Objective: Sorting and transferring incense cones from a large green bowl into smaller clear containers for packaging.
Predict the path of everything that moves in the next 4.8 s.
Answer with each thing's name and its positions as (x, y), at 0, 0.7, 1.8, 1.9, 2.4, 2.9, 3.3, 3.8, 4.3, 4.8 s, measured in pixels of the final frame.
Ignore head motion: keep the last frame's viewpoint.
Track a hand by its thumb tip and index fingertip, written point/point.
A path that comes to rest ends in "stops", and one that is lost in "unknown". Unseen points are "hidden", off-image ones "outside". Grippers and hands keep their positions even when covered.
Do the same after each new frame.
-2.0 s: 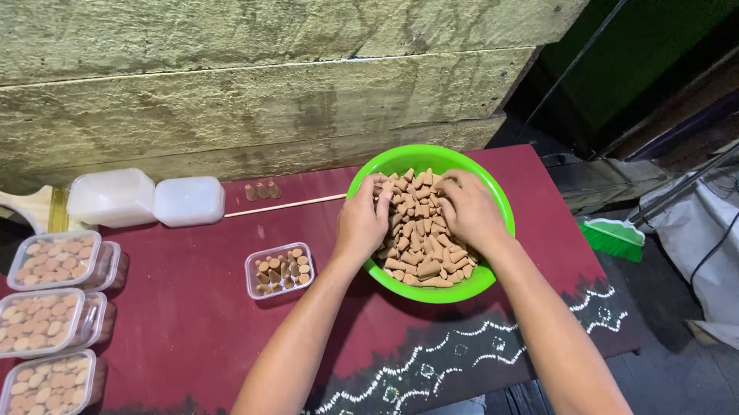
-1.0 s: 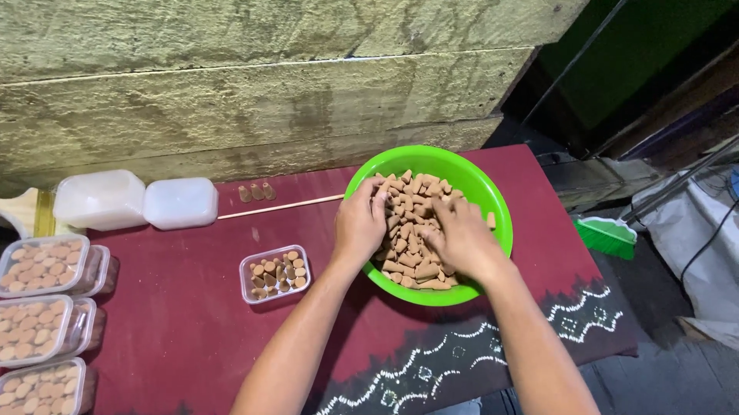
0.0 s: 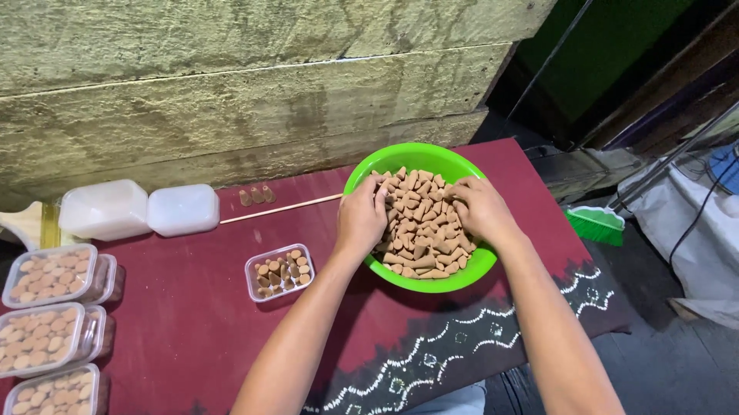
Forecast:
tan incense cone: (382, 187) (383, 185) (386, 185) (387, 186) (389, 188) (391, 190) (396, 195) (405, 201) stops
tan incense cone: hidden hidden (445, 187) (448, 185) (455, 187) (454, 187) (412, 203) stops
left hand: (383, 189)/(387, 180) (384, 193)/(388, 183) (388, 195)/(389, 187) (389, 196)/(388, 189) (390, 195)/(390, 188) (395, 196)/(394, 192) (395, 201)/(396, 192) (401, 204)/(405, 192) (401, 205)/(407, 192) (399, 207)/(400, 196)
right hand: (457, 205)/(450, 197) (446, 213)/(445, 201) (452, 190)/(450, 183) (463, 179)/(451, 172) (461, 185)/(452, 180) (462, 187)/(454, 180) (418, 203)/(413, 186) (412, 211)/(409, 192) (408, 223)/(407, 192) (409, 220)/(409, 190)

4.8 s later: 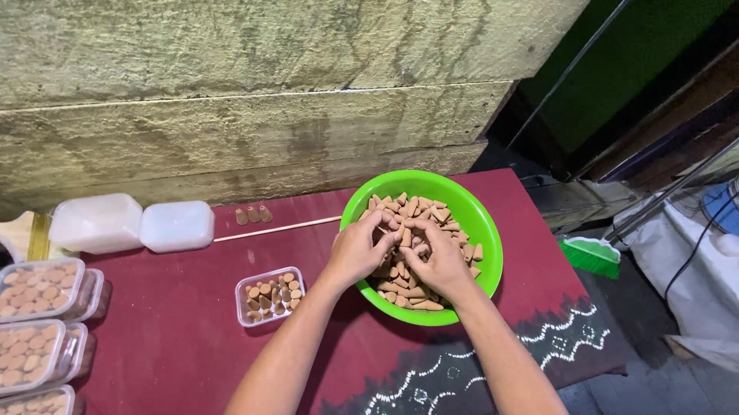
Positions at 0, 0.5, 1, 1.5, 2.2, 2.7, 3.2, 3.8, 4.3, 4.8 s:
tan incense cone: (406, 236) (411, 234) (409, 236) (408, 236) (411, 236) (411, 240) (409, 240) (412, 240) (428, 226) (425, 224)
left hand: (395, 235)/(396, 225) (398, 243)/(402, 224) (398, 243)/(401, 225) (397, 236)/(402, 224) (400, 241)/(400, 228) (394, 239)/(398, 226) (398, 240)/(396, 228) (397, 242)/(400, 230) (388, 227)/(400, 228) (381, 226)/(398, 233)
right hand: (404, 248)/(405, 219) (407, 247)/(410, 219) (405, 246)/(407, 220) (404, 247)/(408, 223) (402, 245)/(406, 219) (402, 249)/(406, 223) (401, 250)/(404, 223) (402, 250)/(406, 223) (427, 230)/(422, 209) (426, 228)/(417, 219)

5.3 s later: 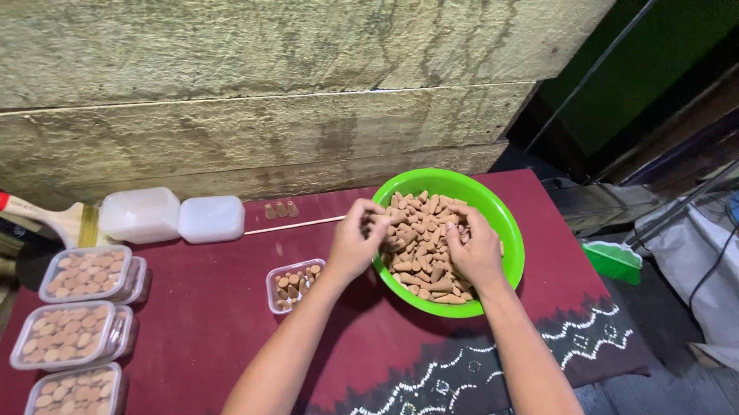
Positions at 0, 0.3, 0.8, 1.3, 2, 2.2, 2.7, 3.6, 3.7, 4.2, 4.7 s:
tan incense cone: (382, 218) (307, 245) (293, 272) (301, 275) (303, 276) (304, 276) hidden hidden hidden hidden hidden
tan incense cone: (450, 219) (446, 219) (447, 220) (446, 220) (444, 223) (444, 222) (445, 221) (440, 223) (440, 224) (423, 215) (410, 215)
left hand: (389, 219)/(384, 211) (304, 239)/(305, 233) (296, 275)/(292, 264) (304, 279)/(302, 270) (305, 281)/(300, 276) (304, 282)/(300, 276) (292, 282)/(297, 276) (354, 248)/(362, 232) (389, 248)/(396, 226) (428, 216)/(425, 204) (411, 216)/(409, 207)
right hand: (449, 223)/(448, 206) (444, 223)/(442, 209) (446, 224)/(444, 211) (446, 227)/(443, 216) (443, 226)/(439, 215) (443, 226)/(438, 215) (444, 227)/(441, 216) (442, 224)/(442, 216) (439, 226)/(441, 216) (436, 251)/(430, 229) (453, 224)/(452, 217)

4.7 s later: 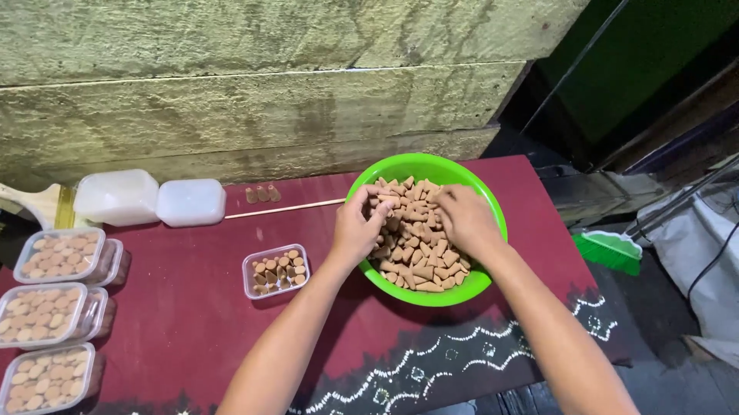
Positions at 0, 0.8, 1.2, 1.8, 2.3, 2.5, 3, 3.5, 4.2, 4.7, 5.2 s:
tan incense cone: (388, 201) (385, 199) (389, 202) (399, 203) (398, 212) (398, 210) (406, 212) stops
left hand: (388, 202)/(387, 193) (389, 203)/(383, 196) (394, 203)/(387, 201) (400, 205)/(402, 204) (399, 216)/(400, 204) (399, 213)/(402, 201) (405, 216)/(411, 200) (404, 215)/(411, 200) (408, 225)/(408, 208) (399, 212)/(413, 202) (406, 217)/(412, 204)
right hand: (436, 211)/(436, 203) (425, 221)/(424, 214) (436, 224)/(435, 218) (422, 225)/(420, 217) (427, 219)/(426, 207) (422, 220)/(418, 203) (415, 217)/(408, 200) (415, 224)/(411, 197) (410, 224)/(411, 200) stops

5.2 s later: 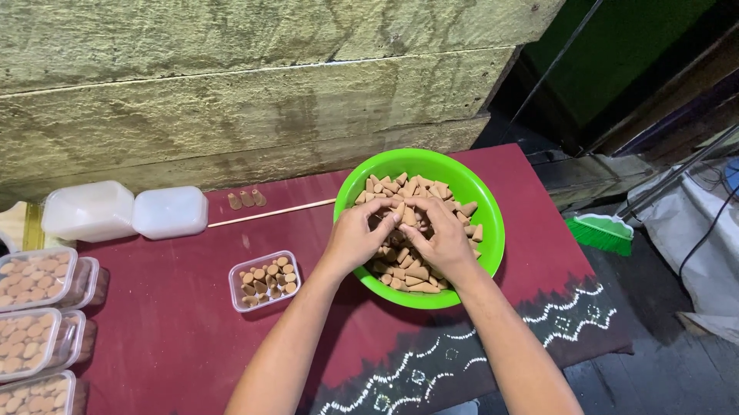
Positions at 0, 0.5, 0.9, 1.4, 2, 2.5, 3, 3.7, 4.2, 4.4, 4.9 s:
tan incense cone: (398, 212) (402, 213) (385, 202) (240, 248) (230, 284) hidden hidden hidden hidden hidden hidden
tan incense cone: (409, 216) (411, 217) (437, 194) (454, 165) (449, 169) (451, 172) (451, 172) (452, 173) (455, 162) (452, 164) (416, 252)
left hand: (397, 217)/(403, 203) (396, 216)/(402, 206) (384, 206)/(387, 192) (237, 251)/(246, 236) (232, 288)/(231, 282) (247, 293)/(245, 287) (248, 291)/(245, 287) (247, 289)/(242, 284) (248, 281)/(235, 303) (275, 267)/(275, 275) (409, 259)/(414, 240)
right hand: (399, 223)/(405, 198) (398, 224)/(405, 200) (436, 201)/(432, 178) (452, 171)/(448, 159) (450, 174)/(445, 163) (450, 174)/(447, 165) (453, 176)/(447, 166) (452, 175)/(448, 166) (460, 168)/(450, 156) (455, 168)/(448, 155) (422, 257)/(419, 241)

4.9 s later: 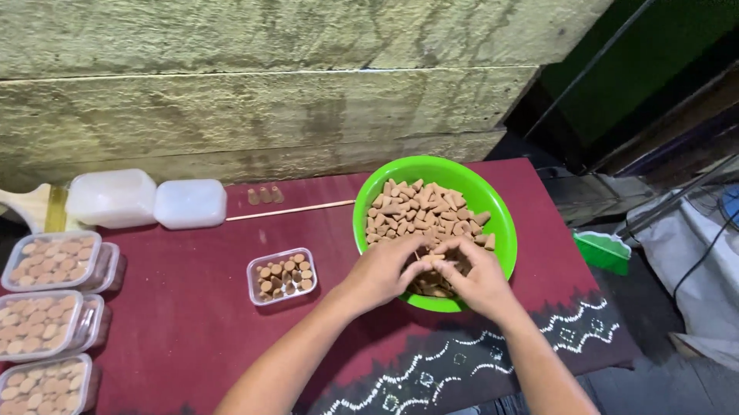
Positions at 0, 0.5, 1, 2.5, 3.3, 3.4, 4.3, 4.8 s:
tan incense cone: (433, 258) (401, 232) (391, 234) (411, 193) (416, 196) (415, 196) (417, 199) (419, 202)
left hand: (427, 264)/(433, 247) (400, 242)/(397, 222) (387, 241)/(386, 225) (404, 195)/(413, 178) (412, 199)/(421, 182) (412, 199)/(422, 183) (420, 208)/(417, 189) (412, 200)/(422, 193)
right hand: (438, 264)/(435, 248) (425, 278)/(411, 243) (439, 212)/(436, 201) (432, 198)/(430, 175) (421, 206)/(421, 181) stops

